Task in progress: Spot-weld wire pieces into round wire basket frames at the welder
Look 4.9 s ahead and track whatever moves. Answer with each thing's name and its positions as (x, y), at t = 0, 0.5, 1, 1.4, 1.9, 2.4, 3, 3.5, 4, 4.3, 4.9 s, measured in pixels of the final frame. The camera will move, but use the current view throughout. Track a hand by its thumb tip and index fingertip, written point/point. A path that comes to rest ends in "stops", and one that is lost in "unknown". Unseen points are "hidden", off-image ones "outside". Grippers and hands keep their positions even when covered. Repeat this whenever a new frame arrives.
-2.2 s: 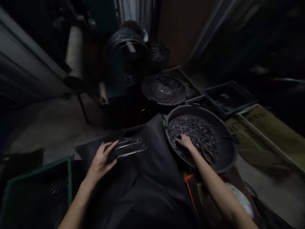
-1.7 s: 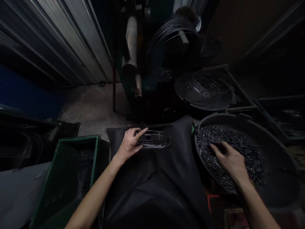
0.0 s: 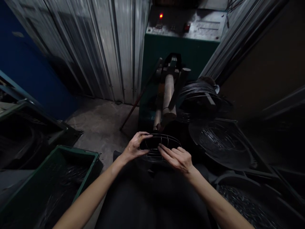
round wire basket frame: (160, 148) (160, 144) (160, 141) (161, 148) (161, 154) (163, 155) (160, 152) (160, 148) (159, 142) (157, 141) (158, 149)
short wire piece: hidden hidden hidden hidden hidden (174, 164) (161, 143) (161, 138) (159, 135) hidden hidden
left hand: (149, 149)/(153, 136) (149, 144)/(153, 132) (148, 142)/(150, 128) (148, 148)/(146, 133) (148, 152)/(148, 139) (152, 155)/(159, 143) (150, 152)/(154, 138) (151, 148)/(154, 134) (149, 142)/(155, 130) (147, 144)/(143, 124) (144, 150)/(142, 135)
right hand: (165, 151)/(157, 148) (164, 146)/(156, 144) (165, 144)/(156, 141) (231, 221)/(228, 216) (246, 226)/(242, 221) (179, 172)/(175, 166) (168, 153)/(158, 148) (166, 150)/(156, 144) (164, 144)/(156, 141) (169, 150)/(158, 144) outside

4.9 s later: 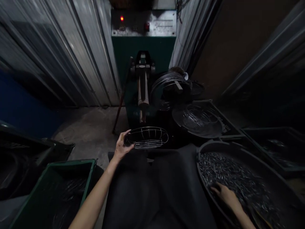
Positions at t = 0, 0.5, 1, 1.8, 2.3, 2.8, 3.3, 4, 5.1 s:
round wire basket frame: (146, 138) (146, 141) (151, 143) (148, 136) (147, 134) (146, 132) (145, 133) (151, 152) (155, 161)
short wire piece: hidden hidden (158, 146) (146, 130) (146, 128) (145, 125) hidden hidden hidden
left hand: (134, 142)/(130, 130) (137, 145)/(135, 135) (142, 146)/(143, 134) (140, 139)/(138, 128) (140, 137)/(137, 126) (137, 135)/(136, 123) (134, 136)/(129, 122) (136, 162)/(138, 150) (144, 163)/(146, 150)
right hand: (213, 187)/(212, 188) (229, 197)/(227, 203) (160, 148)/(157, 146) (151, 137)/(145, 135) (152, 134)/(145, 133) (149, 131)/(143, 130) (182, 159)/(180, 155) (191, 165)/(188, 159) (215, 180)/(219, 184)

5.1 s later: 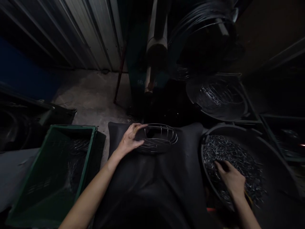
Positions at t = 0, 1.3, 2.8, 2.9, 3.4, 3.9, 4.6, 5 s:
round wire basket frame: (157, 138) (152, 120) (151, 104) (151, 103) (148, 103) (153, 125) (158, 124) (156, 117)
short wire piece: hidden (152, 114) (150, 95) (150, 94) hidden hidden hidden hidden
short wire piece: hidden hidden hidden hidden hidden hidden (158, 124) (154, 109)
left hand: (143, 138)/(147, 125) (141, 124)/(143, 108) (141, 108)/(143, 92) (141, 107)/(143, 90) (135, 109)/(129, 89) (141, 128)/(140, 113) (146, 127)/(152, 114) (142, 120)/(147, 104)
right hand: (217, 161)/(218, 163) (158, 123)/(146, 120) (157, 107)/(144, 103) (157, 105)/(145, 102) (179, 119)/(169, 112) (210, 165)/(212, 164) (161, 130)/(156, 123) (158, 119)/(151, 116)

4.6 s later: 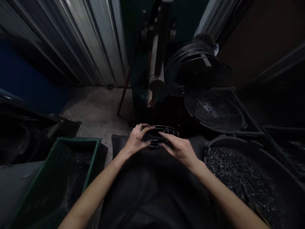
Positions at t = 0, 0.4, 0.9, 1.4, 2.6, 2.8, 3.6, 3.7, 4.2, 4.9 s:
round wire basket frame: (160, 137) (158, 130) (155, 122) (153, 116) (151, 125) (157, 128) (159, 132) (159, 131) (155, 123) (152, 117)
short wire piece: (160, 137) (156, 123) (153, 116) (152, 111) hidden hidden hidden hidden hidden hidden
short wire piece: hidden hidden hidden hidden hidden (237, 169) (161, 129) (160, 123) (154, 116) (152, 110)
left hand: (149, 139)/(155, 128) (145, 133)/(150, 119) (145, 125)/(148, 112) (143, 120)/(147, 107) (142, 132)/(141, 116) (143, 132)/(144, 118) (146, 133)/(154, 120) (145, 133)/(153, 119) (143, 127)/(148, 113) (140, 120)/(145, 106)
right hand: (163, 142)/(158, 135) (160, 132)/(153, 129) (159, 126)/(149, 123) (156, 120)/(148, 117) (226, 177)/(226, 180) (235, 170)/(232, 169) (165, 134)/(160, 129) (163, 131)/(156, 126) (161, 125)/(152, 121) (157, 118)/(148, 116)

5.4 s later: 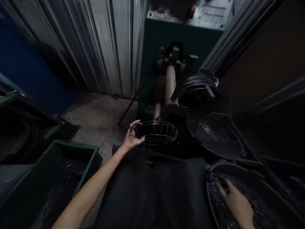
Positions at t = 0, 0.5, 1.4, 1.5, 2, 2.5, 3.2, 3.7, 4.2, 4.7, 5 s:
round wire basket frame: (155, 133) (164, 164) (167, 150) (165, 150) (163, 141) (161, 133) (161, 133) (161, 142) (162, 144) stops
short wire piece: hidden hidden (165, 148) (165, 143) (162, 134) (161, 127) hidden hidden hidden hidden hidden
left hand: (145, 136)/(138, 121) (153, 162)/(157, 150) (154, 152)/(162, 141) (153, 150)/(159, 139) (150, 142)/(155, 130) (150, 136)/(155, 124) (147, 135)/(146, 119) (150, 142)/(151, 130) (151, 144)/(155, 132) (152, 148)/(160, 135) (151, 147)/(159, 136)
right hand: (215, 180)/(215, 179) (222, 214)/(221, 213) (167, 154)/(163, 147) (166, 153)/(161, 147) (166, 143)/(159, 141) (165, 136)/(160, 133) (210, 166)/(210, 162) (235, 221)/(228, 217) (195, 177)/(193, 176) (168, 149)/(161, 144) (165, 149)/(159, 145)

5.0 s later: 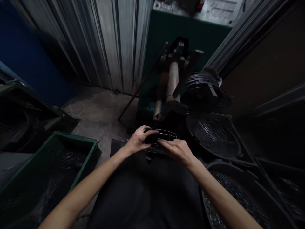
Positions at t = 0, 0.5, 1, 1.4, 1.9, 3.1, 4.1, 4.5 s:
round wire basket frame: (160, 142) (161, 139) (160, 133) (159, 133) (159, 129) (158, 142) (165, 145) (162, 141)
short wire piece: (159, 139) (161, 133) (160, 127) (159, 128) (160, 123) hidden hidden hidden
short wire piece: hidden hidden hidden hidden hidden hidden (167, 145) (163, 134)
left hand: (149, 143)/(158, 132) (151, 139)/(156, 128) (149, 135)/(156, 124) (148, 135)/(155, 123) (149, 129)/(156, 119) (149, 143)/(150, 132) (155, 146)/(160, 135) (153, 142)/(157, 129)
right hand: (163, 145)/(157, 141) (167, 140)/(160, 138) (166, 135)/(158, 134) (165, 136)/(157, 134) (166, 130)/(159, 130) (223, 206)/(227, 210) (169, 150)/(166, 145) (166, 143)/(159, 139)

